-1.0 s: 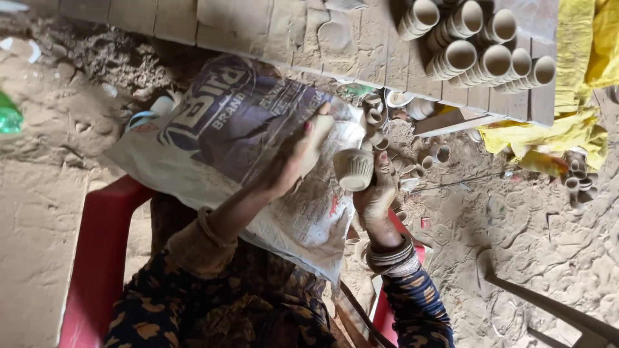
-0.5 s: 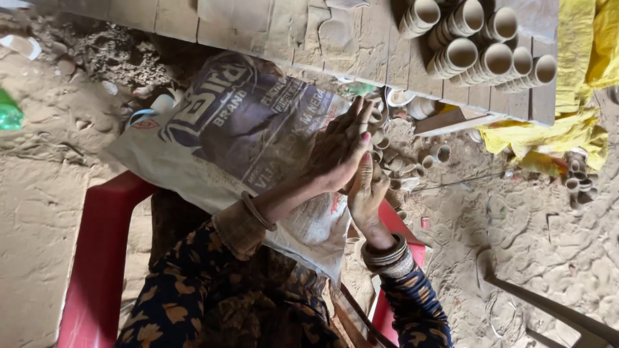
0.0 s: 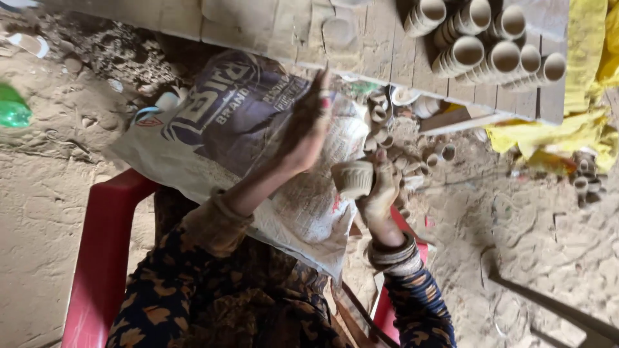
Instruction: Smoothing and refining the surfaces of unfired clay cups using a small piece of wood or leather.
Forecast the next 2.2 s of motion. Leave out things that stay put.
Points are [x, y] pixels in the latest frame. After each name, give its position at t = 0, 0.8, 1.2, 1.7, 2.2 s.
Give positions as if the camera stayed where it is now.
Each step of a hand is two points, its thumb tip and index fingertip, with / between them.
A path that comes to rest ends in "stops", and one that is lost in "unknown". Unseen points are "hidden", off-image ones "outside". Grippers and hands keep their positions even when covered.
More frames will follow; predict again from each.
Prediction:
small ribbed unfired clay cup: [353, 179] [336, 181] [346, 178] [359, 175] hidden
left hand: [325, 100]/[326, 67] [363, 132]/[361, 98] [366, 146]/[362, 113] [319, 101]/[318, 75] [375, 143]/[375, 112]
right hand: [370, 163]/[364, 156] [366, 162]/[350, 155] [352, 169]/[358, 156] [396, 149]/[378, 144] [363, 147]/[378, 131]

